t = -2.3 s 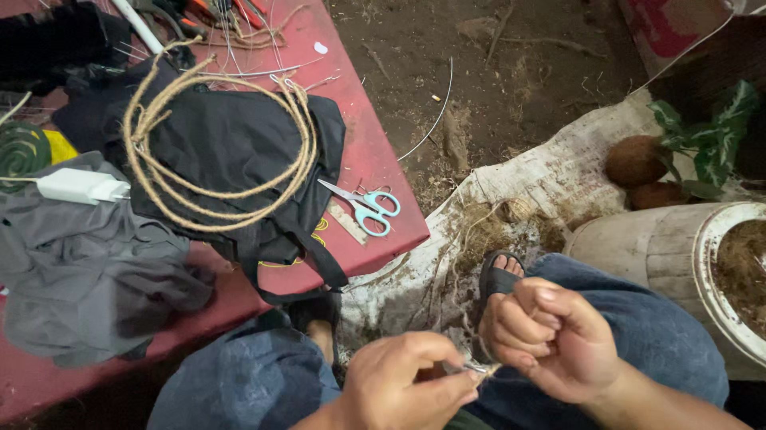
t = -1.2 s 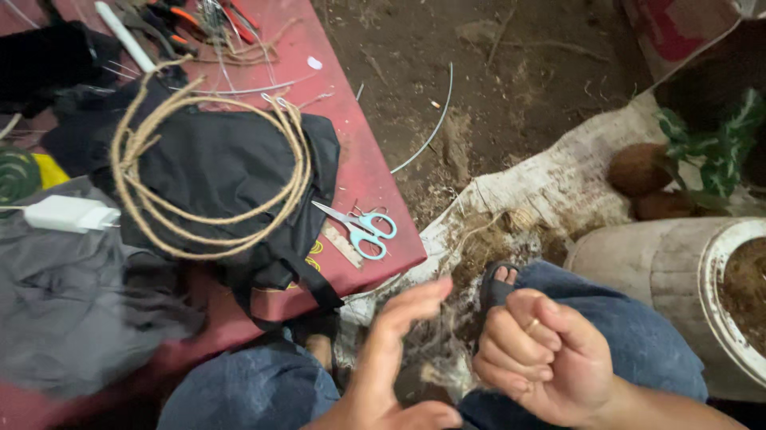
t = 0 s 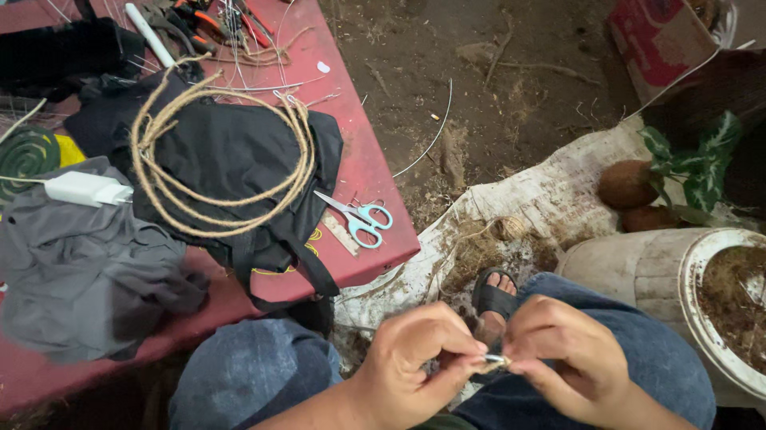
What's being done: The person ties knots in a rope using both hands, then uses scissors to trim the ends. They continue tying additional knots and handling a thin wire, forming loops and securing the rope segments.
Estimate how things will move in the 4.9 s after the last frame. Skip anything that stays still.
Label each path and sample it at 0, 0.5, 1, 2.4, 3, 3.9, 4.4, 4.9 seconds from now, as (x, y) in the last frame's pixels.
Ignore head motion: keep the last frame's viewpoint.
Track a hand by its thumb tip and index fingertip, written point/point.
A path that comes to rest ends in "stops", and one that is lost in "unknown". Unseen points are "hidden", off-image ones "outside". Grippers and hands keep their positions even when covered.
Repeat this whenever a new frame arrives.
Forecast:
thin metal wire with looped end: (488, 357) (501, 332) (494, 328) (480, 332) (499, 352) (497, 328) (486, 321) (481, 313)
strand of jute twine: (491, 365) (512, 346) (487, 342) (511, 330) (505, 311) (495, 316) (483, 323) (475, 322)
left hand: (471, 356)/(472, 349) (475, 345)/(481, 335) (477, 334)/(486, 330) (477, 342)/(468, 332) (484, 360)/(474, 355) (477, 343)/(483, 329) (466, 329)/(478, 319) (461, 322)/(471, 314)
right hand: (509, 362)/(514, 351) (536, 330)/(544, 320) (521, 339)/(525, 323) (498, 335)/(492, 326) (497, 337)/(504, 325) (510, 332)/(527, 317) (480, 348)/(488, 342) (477, 344)/(482, 338)

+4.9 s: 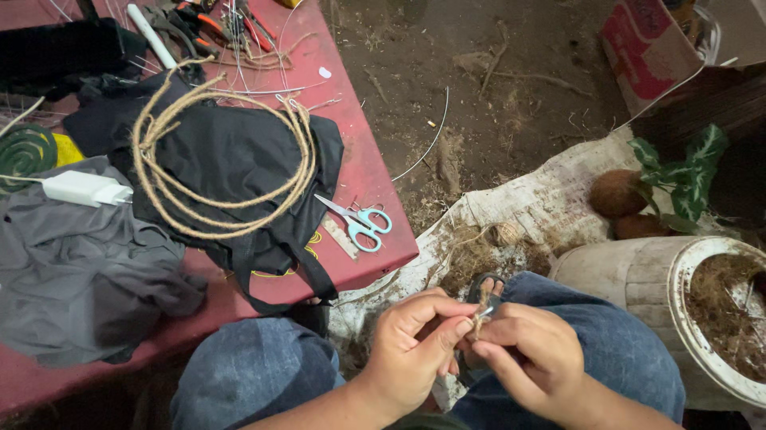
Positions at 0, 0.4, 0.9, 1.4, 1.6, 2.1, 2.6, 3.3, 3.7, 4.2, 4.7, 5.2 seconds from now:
thin metal wire with looped end: (483, 314) (483, 319) (502, 342) (496, 349) (496, 352) (478, 309) (482, 318) (508, 376) (497, 355) (479, 318) (500, 353) (489, 355)
strand of jute twine: (478, 322) (475, 326) (496, 341) (494, 337) (493, 341) (472, 323) (476, 321) (503, 358) (511, 326) (472, 311) (496, 340) (485, 345)
left hand: (464, 323)/(474, 315) (465, 326)/(475, 321) (483, 342)/(484, 339) (490, 351)/(473, 329) (491, 354)/(474, 328) (467, 325)/(465, 309) (468, 331)/(459, 323) (489, 383)/(470, 372) (487, 357)/(481, 353) (460, 331)/(450, 329) (480, 360)/(463, 359) (481, 356)/(459, 352)
right hand: (480, 344)/(484, 339) (483, 342)/(488, 345) (488, 330)/(490, 331) (496, 331)/(501, 330) (489, 330)/(498, 327) (485, 364)/(488, 353) (505, 343)/(523, 347) (492, 349)/(502, 356) (493, 343)/(512, 339) (487, 335)/(492, 344) (496, 347)/(493, 331) (494, 360)/(500, 344)

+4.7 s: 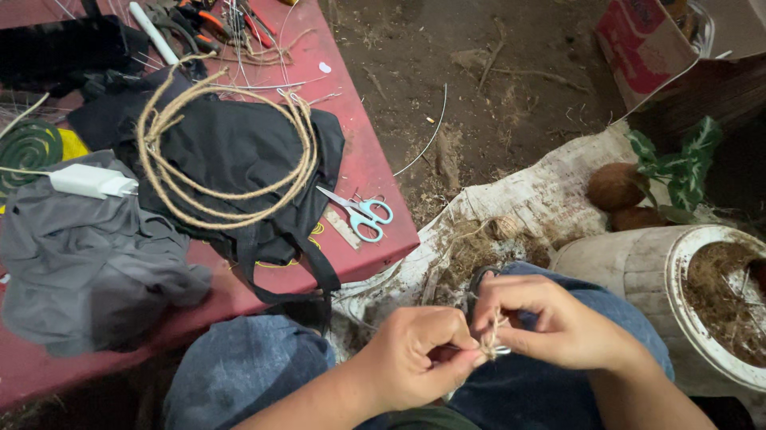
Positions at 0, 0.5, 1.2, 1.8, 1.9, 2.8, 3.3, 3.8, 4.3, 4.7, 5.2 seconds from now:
thin metal wire with looped end: (496, 350) (484, 352) (493, 343) (482, 350) (486, 348) (480, 310) (483, 336) (476, 314) (498, 352) (479, 300) (504, 352)
strand of jute twine: (492, 337) (481, 342) (487, 344) (478, 339) (480, 338) (471, 302) (480, 321) (467, 322) (486, 337) (471, 314) (494, 340)
left hand: (476, 358)/(460, 357) (477, 353)/(455, 350) (480, 352)/(466, 353) (481, 353)/(466, 352) (479, 351)/(465, 350) (467, 327)/(459, 319) (483, 339)/(469, 337) (456, 334)/(449, 326) (482, 356)/(470, 355) (465, 315)/(461, 317) (477, 352)/(466, 345)
right hand: (491, 344)/(488, 329) (489, 357)/(495, 340) (495, 354)/(502, 329) (496, 350)/(492, 335) (495, 347)/(494, 332) (485, 313)/(491, 322) (488, 312)/(496, 314) (492, 352)/(503, 351) (481, 307)/(484, 309) (488, 363)/(498, 357) (484, 317)/(486, 319)

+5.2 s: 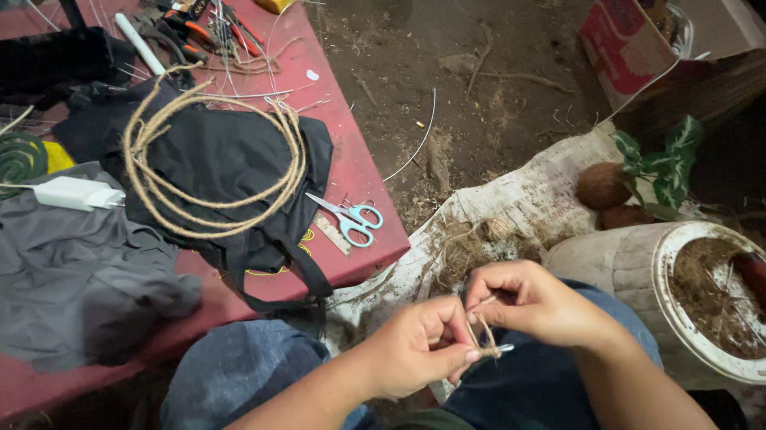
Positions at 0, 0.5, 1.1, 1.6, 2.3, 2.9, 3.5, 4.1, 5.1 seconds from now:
thin metal wire with looped end: (497, 350) (465, 298) (463, 338) (472, 307) (465, 289) (494, 353) (494, 340) hidden (472, 300)
strand of jute twine: (487, 338) (458, 307) (464, 327) (462, 305) (457, 299) (488, 343) (489, 332) (458, 348) (464, 311)
left hand: (471, 351)/(460, 344) (446, 316)/(441, 313) (463, 338)/(460, 333) (448, 324)/(440, 314) (448, 308)/(442, 306) (469, 357)/(462, 356) (467, 350)/(457, 346) (466, 327)/(469, 336) (455, 313)/(453, 329)
right hand: (477, 316)/(479, 318) (477, 351)/(477, 340) (475, 324)/(483, 323) (472, 320)/(475, 323) (470, 339)/(473, 331) (478, 345)/(483, 338) (477, 328)/(475, 327) (470, 338)/(481, 334) (480, 362)/(482, 353)

